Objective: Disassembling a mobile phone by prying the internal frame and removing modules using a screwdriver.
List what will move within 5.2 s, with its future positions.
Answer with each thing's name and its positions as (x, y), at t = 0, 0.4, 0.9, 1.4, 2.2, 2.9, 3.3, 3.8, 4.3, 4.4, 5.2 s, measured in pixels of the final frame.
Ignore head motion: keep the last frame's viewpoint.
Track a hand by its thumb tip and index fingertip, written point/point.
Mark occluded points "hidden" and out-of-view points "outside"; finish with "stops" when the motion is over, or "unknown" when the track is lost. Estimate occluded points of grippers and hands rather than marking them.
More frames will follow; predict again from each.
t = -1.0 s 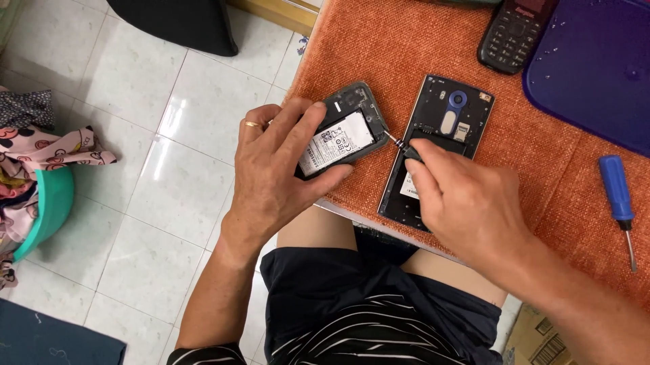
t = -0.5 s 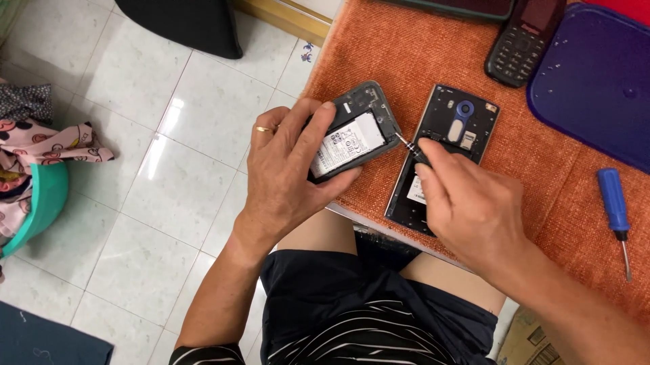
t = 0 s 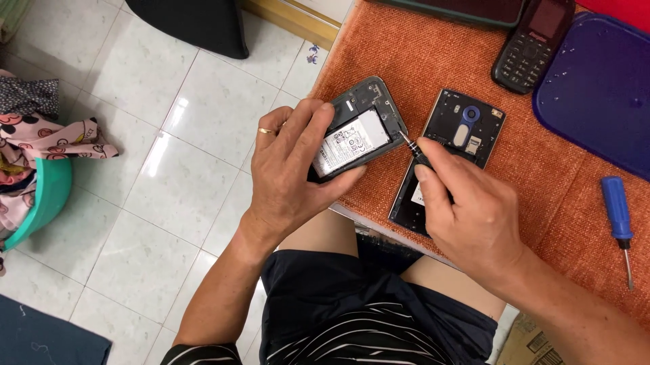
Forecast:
black precision screwdriver: (422, 159) (420, 155) (421, 152) (412, 141) (384, 117) (391, 109) (428, 121) (471, 114) (494, 121) (495, 126) (505, 85)
left hand: (364, 157)/(328, 110) (365, 151)/(335, 117) (367, 155)/(335, 112) (375, 164)/(347, 120) (376, 154)/(346, 126) (377, 156)/(347, 125) (375, 166)/(349, 125) (371, 176)/(366, 101) (377, 170)/(378, 112) (378, 169)/(377, 114) (390, 167)/(371, 116)
right hand: (424, 165)/(423, 139) (420, 166)/(420, 136) (424, 160)/(427, 141) (420, 149)/(410, 127) (395, 141)/(393, 114) (405, 123)/(397, 108) (413, 111)/(399, 105) (465, 112)/(459, 103) (477, 110)/(473, 108) (475, 114)/(471, 112) (492, 77)/(479, 61)

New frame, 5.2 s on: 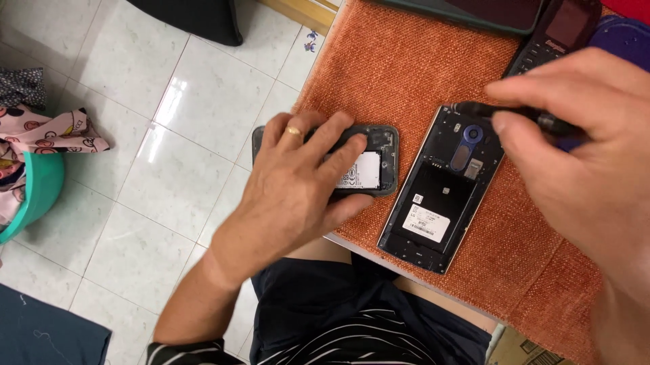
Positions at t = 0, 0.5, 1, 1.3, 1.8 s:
black precision screwdriver: (513, 115) (488, 76) (476, 81) (475, 81) (471, 78)
right hand: (498, 104)/(484, 84) (489, 59)/(485, 44) (473, 48)/(420, 34) (472, 51)/(428, 47) (465, 53)/(429, 52)

